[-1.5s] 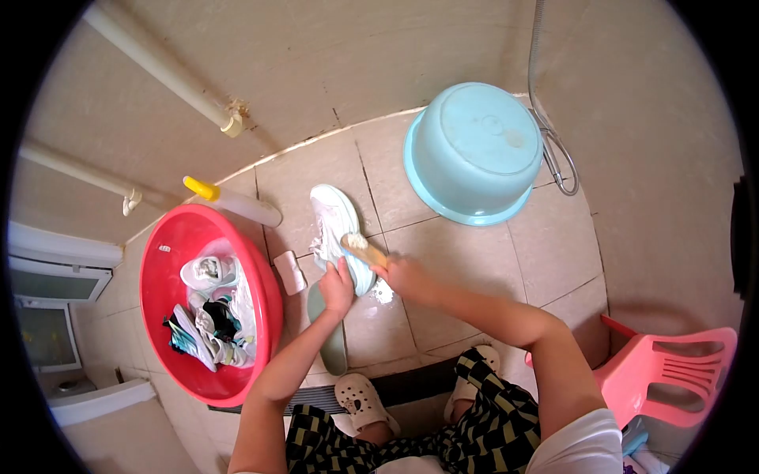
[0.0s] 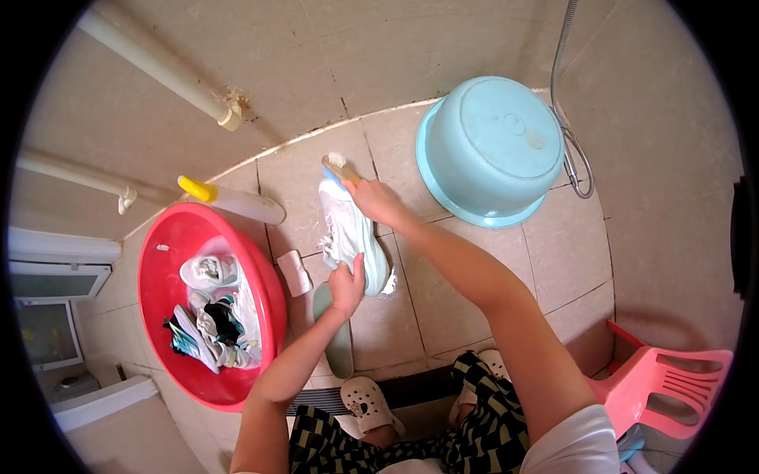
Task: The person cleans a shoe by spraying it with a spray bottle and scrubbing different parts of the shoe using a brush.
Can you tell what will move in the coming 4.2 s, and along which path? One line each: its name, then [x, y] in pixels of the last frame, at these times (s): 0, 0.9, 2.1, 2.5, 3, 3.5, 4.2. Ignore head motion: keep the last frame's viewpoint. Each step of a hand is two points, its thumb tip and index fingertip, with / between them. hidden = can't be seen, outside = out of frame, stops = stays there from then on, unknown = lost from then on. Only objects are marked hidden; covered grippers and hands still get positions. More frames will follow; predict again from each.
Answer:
white sneaker: [353, 235] [349, 235] [348, 236] [361, 234] [375, 225] [386, 236] [380, 252]
wooden scrub brush: [343, 173] [380, 238] [361, 238] [355, 187] [397, 226] [433, 230] [443, 260]
left hand: [360, 257]/[352, 277] [354, 258]/[347, 275] [344, 260]/[347, 275] [379, 251]/[369, 265] [406, 259]/[392, 259] [369, 279]/[365, 267] [333, 228]/[326, 218]
right hand: [344, 181]/[362, 200] [387, 253]/[403, 266] [371, 255]/[392, 255] [360, 202]/[380, 210] [403, 241]/[413, 254] [446, 246]/[459, 255] [456, 269]/[470, 276]

